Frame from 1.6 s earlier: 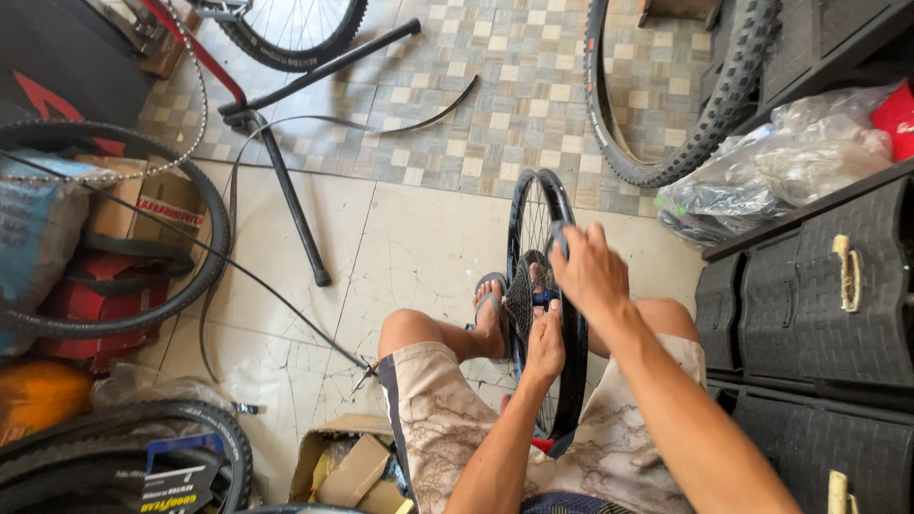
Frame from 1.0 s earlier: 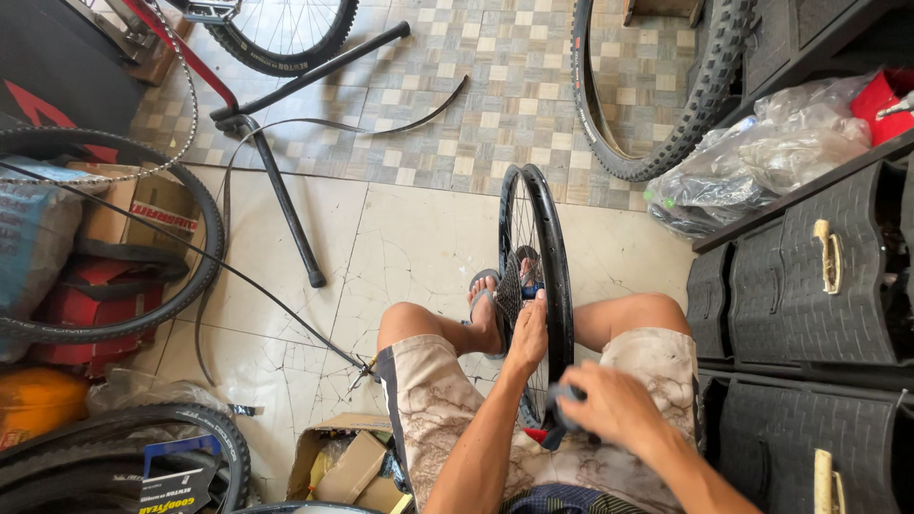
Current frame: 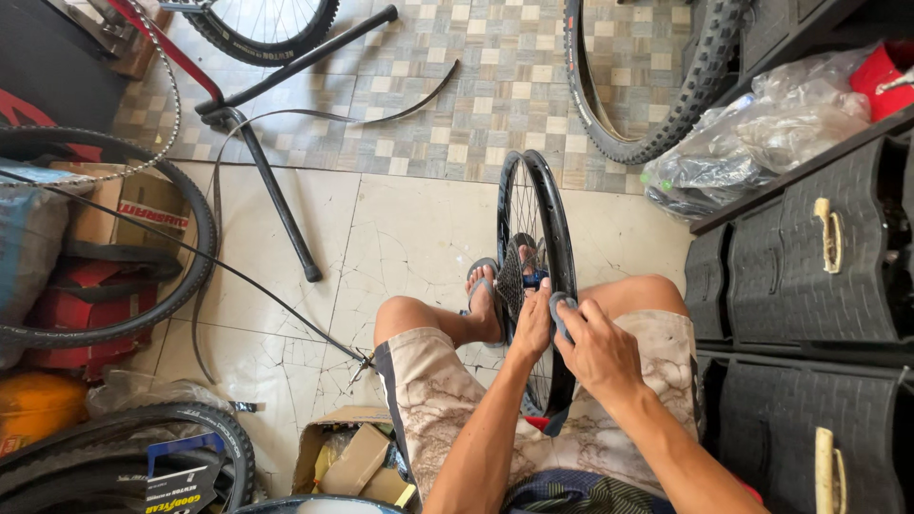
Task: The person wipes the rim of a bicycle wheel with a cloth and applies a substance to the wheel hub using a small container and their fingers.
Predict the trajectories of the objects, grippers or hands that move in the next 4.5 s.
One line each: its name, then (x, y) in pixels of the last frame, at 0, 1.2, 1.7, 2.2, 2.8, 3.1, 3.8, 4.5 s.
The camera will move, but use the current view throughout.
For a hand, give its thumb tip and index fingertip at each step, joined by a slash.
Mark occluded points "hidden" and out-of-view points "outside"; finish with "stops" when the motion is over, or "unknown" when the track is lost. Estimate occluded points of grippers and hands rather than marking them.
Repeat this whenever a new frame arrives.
black bicycle wheel without tire: (540, 284) (544, 282) (538, 285) (524, 280) (518, 272) (518, 272) (518, 272) (512, 278)
gray and yellow cloth: (563, 314) (549, 196) (593, 388) (645, 398) (675, 428) (633, 400) (649, 346) (552, 286)
left hand: (544, 283)/(560, 309) (546, 282)/(554, 312) (518, 249)/(530, 255) (504, 169)/(516, 185) (656, 393)/(654, 326) (634, 360)/(610, 355) (606, 315)/(608, 326) (470, 178)/(479, 179)
right hand: (559, 330)/(561, 306) (548, 197)/(547, 187) (601, 364)/(584, 352) (662, 370)/(651, 356) (689, 411)/(657, 362) (655, 352)/(651, 325) (683, 333)/(651, 301) (534, 270)/(543, 255)

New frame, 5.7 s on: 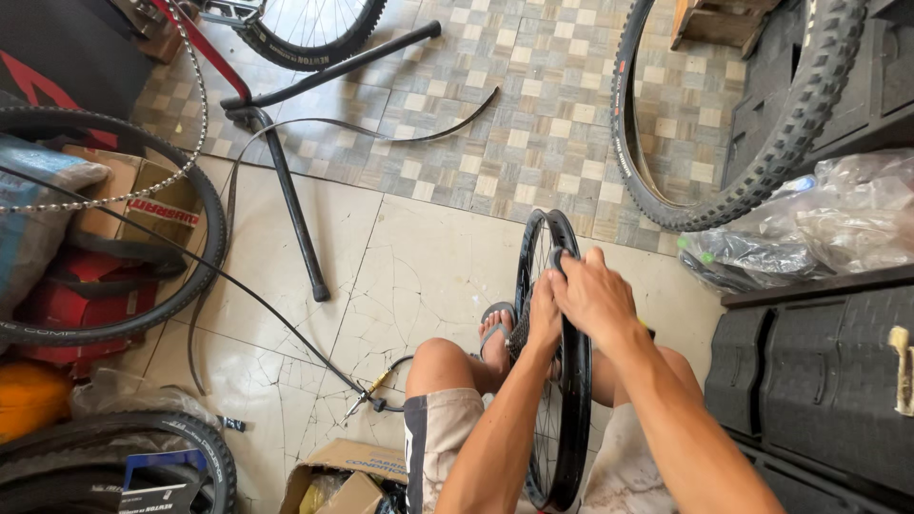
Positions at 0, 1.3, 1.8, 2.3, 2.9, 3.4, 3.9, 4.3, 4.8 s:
black bicycle wheel without tire: (556, 350) (573, 366) (574, 371) (575, 369) (576, 366) (574, 358) (575, 360) (576, 365) (574, 352)
gray and yellow cloth: (564, 263) (610, 405) (613, 327) outside (623, 355) (592, 245) (618, 440) (654, 445) (614, 434)
left hand: (567, 284)/(557, 265) (572, 357)/(586, 387) (582, 370)/(593, 399) (579, 369)/(578, 402) (583, 371)/(594, 401) (581, 369)/(587, 401) (585, 368)/(594, 396) (582, 369)/(602, 390) (583, 361)/(600, 371)
right hand: (554, 276)/(563, 264) (619, 406)/(602, 391) (607, 346)/(611, 320) outside (617, 346)/(638, 341) (593, 245)/(595, 239) (607, 471)/(610, 431) (646, 431)/(636, 410) (604, 444)/(616, 434)

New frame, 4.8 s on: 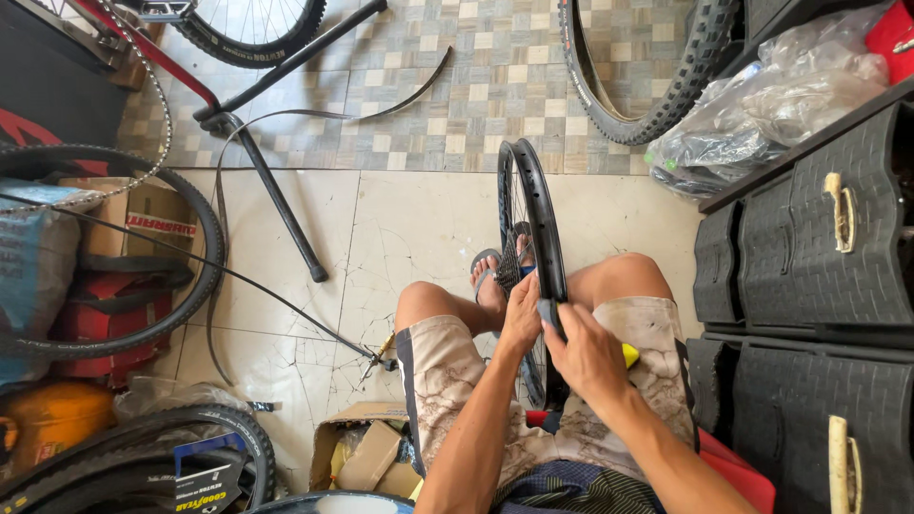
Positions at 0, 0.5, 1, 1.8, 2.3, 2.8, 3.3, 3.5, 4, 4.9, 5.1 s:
black bicycle wheel without tire: (534, 274) (537, 272) (538, 279) (545, 283) (521, 283) (521, 276) (536, 281) (533, 286) (519, 283) stops
gray and yellow cloth: (554, 317) (607, 373) (583, 363) (554, 174) (549, 374) (523, 190) (554, 281) (552, 371) (518, 271) (613, 405) (547, 345)
left hand: (537, 275)/(554, 281) (504, 172)/(519, 179) (513, 206)/(539, 220) (542, 266)/(552, 294) (488, 188)/(517, 201) (506, 263)/(522, 292) (500, 235)/(521, 241) (516, 185)/(529, 196) (504, 279)/(520, 296) (515, 307)/(527, 327) (514, 306)/(532, 329)
right hand: (546, 326)/(557, 317) (552, 397)/(555, 382) (568, 368)/(574, 353) (545, 184)/(557, 185) (535, 388)/(530, 355) (511, 191)/(517, 184) (545, 303)/(550, 287) (539, 391)/(545, 375) (516, 266)/(518, 256) (548, 420)/(545, 397) (536, 346)/(543, 338)

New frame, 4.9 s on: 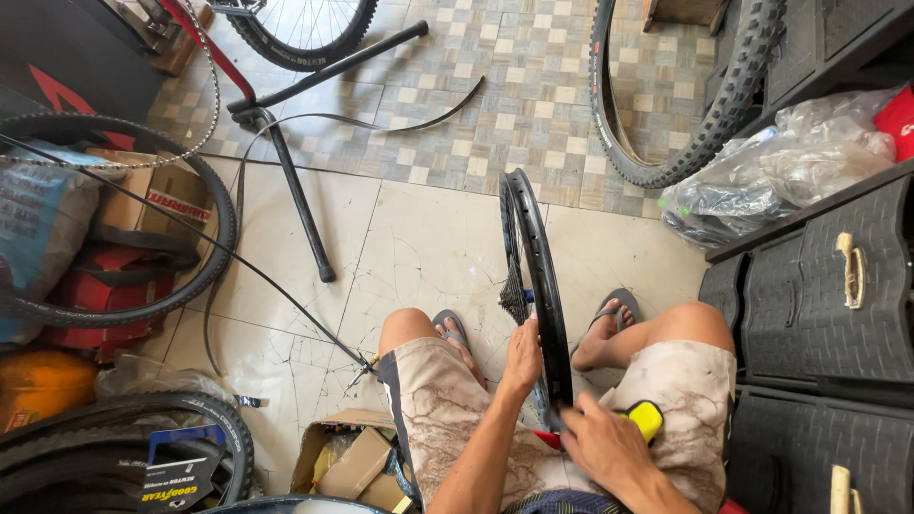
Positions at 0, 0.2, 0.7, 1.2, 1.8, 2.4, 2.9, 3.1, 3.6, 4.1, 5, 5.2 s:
gray and yellow cloth: (626, 421) (564, 355) (540, 219) (578, 396) (555, 222) (562, 398) (552, 190) (561, 269) (568, 350) (562, 303) (525, 200) (533, 246)
left hand: (533, 317)/(542, 339) (532, 316)/(546, 341) (519, 309)/(541, 314) (524, 206)/(551, 223) (545, 300)/(567, 316) (517, 216)/(537, 237) (546, 316)/(556, 340) (545, 320)/(557, 338) (540, 316)/(552, 338) (501, 266)/(509, 265) (535, 334)/(571, 349) (505, 315)/(536, 326)
right hand: (558, 429)/(556, 407) (553, 355)/(561, 348) (534, 234)/(535, 221) (567, 410)/(565, 389) (548, 236)/(560, 232) (564, 402)/(552, 389) (549, 198)/(552, 191) (552, 292)/(555, 278) (567, 352)/(576, 349) (556, 325)/(556, 308) (523, 201)/(520, 186) (528, 269)/(527, 251)

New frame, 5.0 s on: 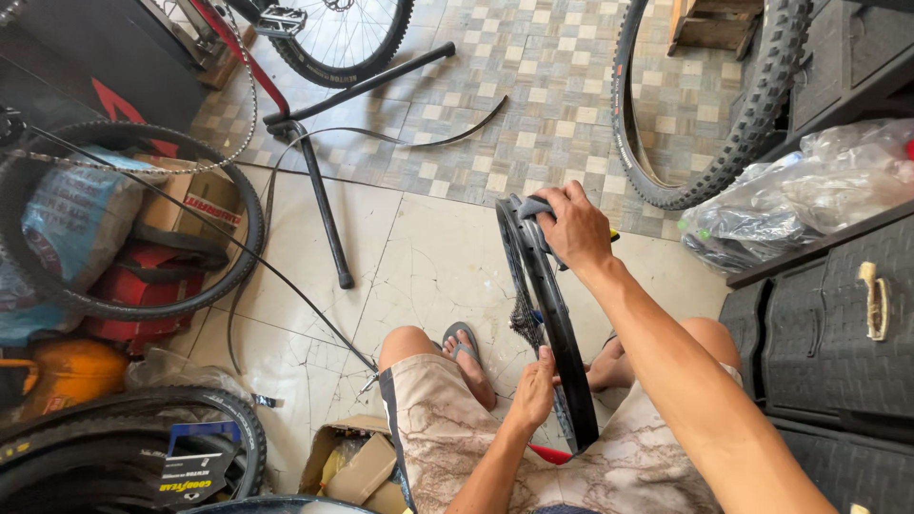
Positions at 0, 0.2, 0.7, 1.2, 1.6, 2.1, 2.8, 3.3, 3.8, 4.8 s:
black bicycle wheel without tire: (547, 321) (545, 320) (557, 321) (554, 318) (557, 319) (567, 321) (570, 319) (569, 317) (571, 321) (585, 316)
gray and yellow cloth: (540, 214) (546, 260) (620, 433) (570, 236) (566, 302) (622, 448) (588, 225) (595, 313) (614, 467) (717, 479)
left hand: (543, 346)/(580, 365) (515, 326)/(546, 339) (522, 227)/(549, 242) (545, 322)/(579, 341) (522, 294)/(541, 292) (553, 274)/(574, 291) (571, 301)/(589, 308) (575, 305)/(593, 311) (568, 297)/(578, 294) (660, 348)/(615, 277)
right hand: (538, 215)/(535, 200) (540, 281)/(539, 264) (584, 450)/(579, 425) (565, 237)/(568, 225) (564, 331)/(566, 315) (607, 464)/(611, 448) (583, 211)/(588, 196) (590, 343)/(588, 312) (614, 463)/(611, 448) (732, 456)/(727, 451)

